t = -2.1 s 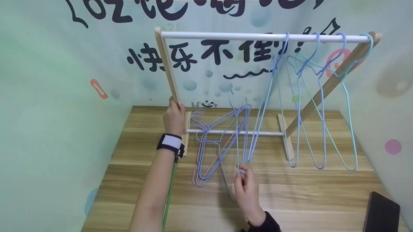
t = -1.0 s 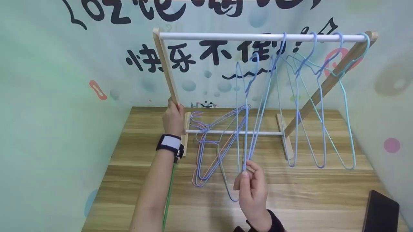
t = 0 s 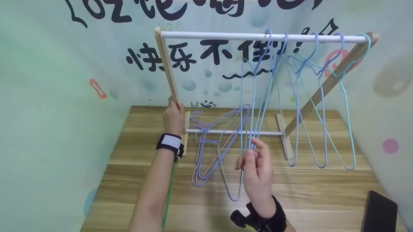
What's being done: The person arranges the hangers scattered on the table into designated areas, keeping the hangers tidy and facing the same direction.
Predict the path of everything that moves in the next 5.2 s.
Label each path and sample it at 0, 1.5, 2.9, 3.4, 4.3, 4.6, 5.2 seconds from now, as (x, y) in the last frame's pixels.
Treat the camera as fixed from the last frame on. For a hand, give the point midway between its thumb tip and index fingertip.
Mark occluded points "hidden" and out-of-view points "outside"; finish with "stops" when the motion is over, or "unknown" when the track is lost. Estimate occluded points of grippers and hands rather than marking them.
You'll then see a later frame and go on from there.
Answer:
right hand: (247, 141) (244, 143) (246, 156) (244, 162) (240, 165) (235, 165) (228, 169)

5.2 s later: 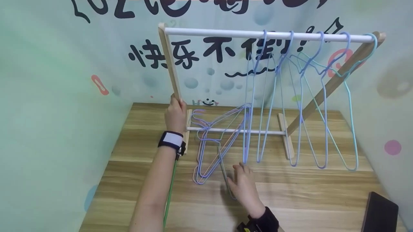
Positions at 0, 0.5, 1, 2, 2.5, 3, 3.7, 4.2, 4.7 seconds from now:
blue wire hanger: (233, 151) (232, 151) (232, 151) (228, 139) (226, 130) (224, 118) (238, 95) (239, 91) (234, 99)

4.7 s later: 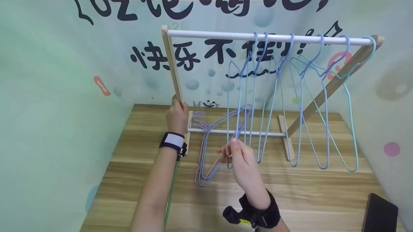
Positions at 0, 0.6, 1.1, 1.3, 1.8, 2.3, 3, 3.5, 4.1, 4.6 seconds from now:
right hand: (229, 143) (224, 142) (220, 145) (221, 146) (221, 143) (221, 146) (224, 156) (207, 161) (201, 165) (201, 169)

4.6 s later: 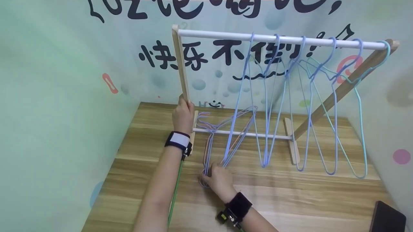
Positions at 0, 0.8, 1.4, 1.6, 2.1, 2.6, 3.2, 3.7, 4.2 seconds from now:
blue wire hanger: (224, 140) (227, 140) (229, 138) (232, 134) (223, 131) (215, 123) (221, 116) (225, 99) (221, 101)
right hand: (205, 169) (209, 173) (214, 167) (215, 163) (213, 166) (214, 170) (221, 171) (221, 154) (219, 146)

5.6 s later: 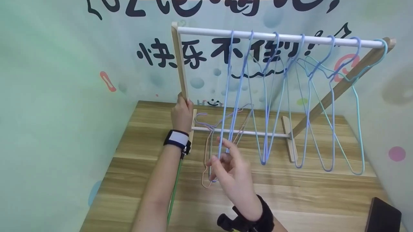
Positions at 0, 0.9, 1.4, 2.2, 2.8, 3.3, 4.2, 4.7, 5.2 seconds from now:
right hand: (213, 144) (212, 143) (215, 149) (213, 146) (212, 160) (212, 167) (211, 167) (211, 170) (209, 164)

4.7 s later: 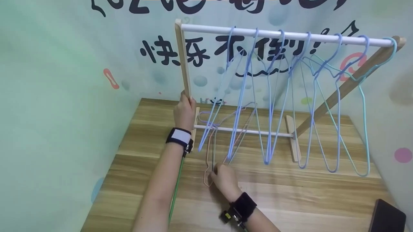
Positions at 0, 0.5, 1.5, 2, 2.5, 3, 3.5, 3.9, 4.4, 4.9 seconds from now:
blue wire hanger: (227, 134) (227, 129) (203, 129) (196, 130) (194, 133) (198, 123) (200, 101) (201, 91) (205, 98) (208, 99)
right hand: (213, 169) (211, 163) (200, 174) (195, 174) (193, 187) (197, 184) (201, 161) (203, 152) stops

